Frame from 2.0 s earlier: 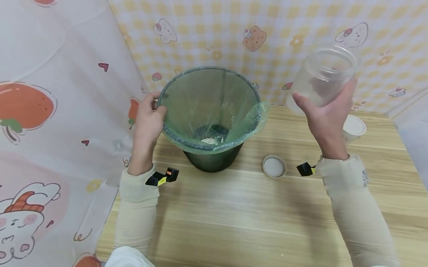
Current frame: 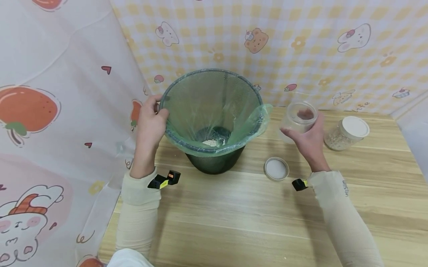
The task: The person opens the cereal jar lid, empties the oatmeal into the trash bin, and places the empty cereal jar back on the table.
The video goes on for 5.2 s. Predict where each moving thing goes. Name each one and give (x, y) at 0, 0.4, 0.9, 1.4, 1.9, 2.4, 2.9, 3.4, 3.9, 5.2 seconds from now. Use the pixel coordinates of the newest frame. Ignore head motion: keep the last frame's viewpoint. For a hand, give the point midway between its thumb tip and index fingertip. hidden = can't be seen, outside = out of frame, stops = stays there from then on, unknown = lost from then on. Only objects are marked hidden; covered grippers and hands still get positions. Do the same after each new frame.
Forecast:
clear plastic jar: (298, 122) (294, 127) (289, 133) (285, 137) stops
clear jar of oatmeal: (343, 135) (343, 135) (343, 135) (343, 135) (343, 135) (343, 135) (343, 135) (340, 135) (339, 138) (335, 160)
white jar lid: (356, 127) (356, 127) (356, 127) (356, 127) (356, 127) (356, 127) (356, 127) (354, 127) (353, 129) (358, 158)
left hand: (162, 104) (162, 103) (162, 103) (162, 103) (162, 103) (162, 103) (163, 100) (158, 109) (161, 125) (199, 171)
right hand: (294, 119) (291, 122) (286, 130) (283, 134) (283, 137) (287, 142) (339, 125) (350, 121) (347, 122) (354, 150)

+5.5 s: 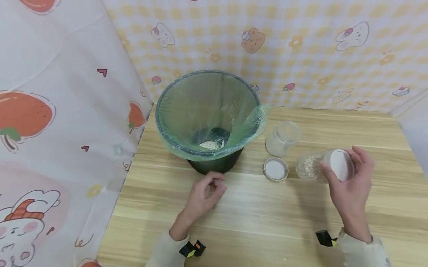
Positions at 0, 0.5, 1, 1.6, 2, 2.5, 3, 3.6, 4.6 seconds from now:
clear jar of oatmeal: (319, 166) (292, 174) (258, 186) (249, 195) (246, 195) (244, 194) (242, 196) (244, 196) (244, 199)
white jar lid: (340, 165) (311, 173) (276, 182) (256, 191) (252, 192) (249, 191) (248, 194) (251, 192) (252, 197)
left hand: (222, 185) (239, 187) (245, 190) (246, 196) (243, 197) (241, 195) (241, 196) (243, 197) (243, 200)
right hand: (339, 157) (308, 167) (270, 177) (248, 187) (242, 188) (240, 188) (240, 192) (246, 185) (244, 202)

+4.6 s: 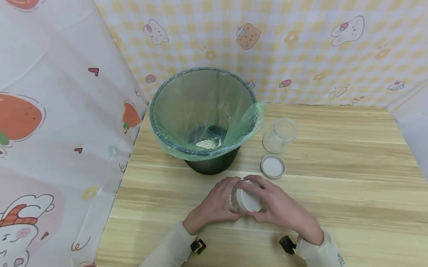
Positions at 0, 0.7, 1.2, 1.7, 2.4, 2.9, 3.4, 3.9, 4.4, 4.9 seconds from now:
white jar lid: (249, 196) (248, 193) (249, 196) (249, 194) (250, 193) (250, 195) (251, 192) (251, 194) (252, 196) (275, 182)
right hand: (242, 200) (238, 192) (239, 200) (239, 199) (242, 193) (244, 204) (242, 191) (242, 195) (249, 205) (269, 187)

